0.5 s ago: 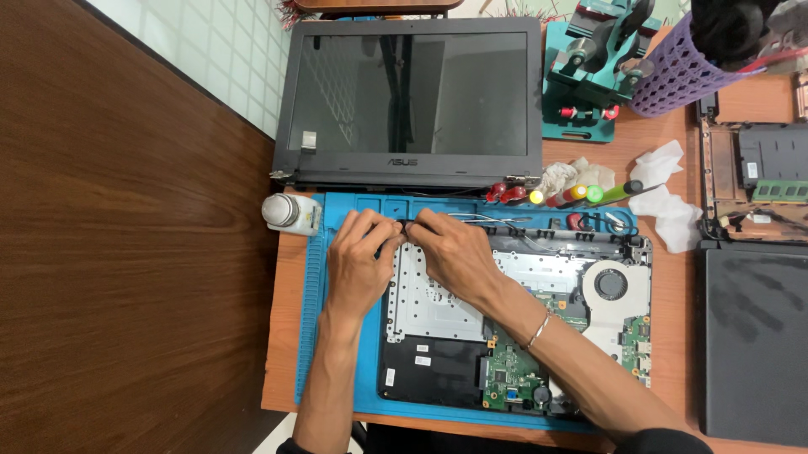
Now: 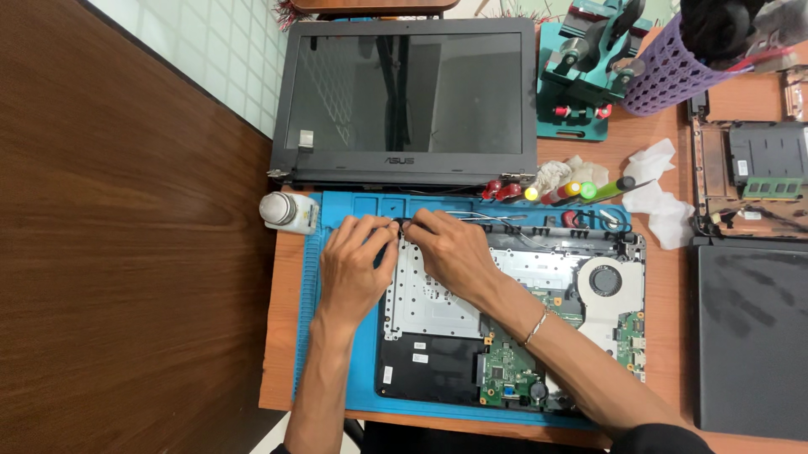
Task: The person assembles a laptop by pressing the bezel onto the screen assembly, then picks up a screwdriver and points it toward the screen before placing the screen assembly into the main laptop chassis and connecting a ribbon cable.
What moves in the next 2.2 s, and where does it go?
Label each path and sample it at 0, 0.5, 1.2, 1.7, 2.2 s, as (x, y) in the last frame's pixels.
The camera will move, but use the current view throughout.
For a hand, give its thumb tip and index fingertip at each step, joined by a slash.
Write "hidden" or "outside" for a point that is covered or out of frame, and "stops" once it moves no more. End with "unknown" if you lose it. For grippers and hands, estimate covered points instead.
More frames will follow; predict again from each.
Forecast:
left hand: (394, 239)/(394, 236) (394, 241)/(394, 235) (396, 223)/(384, 223) (397, 223)/(385, 221) (393, 229)/(391, 239)
right hand: (424, 241)/(411, 234) (422, 243)/(412, 234) (404, 246)/(419, 220) (397, 247)/(417, 222) (397, 250)/(418, 224)

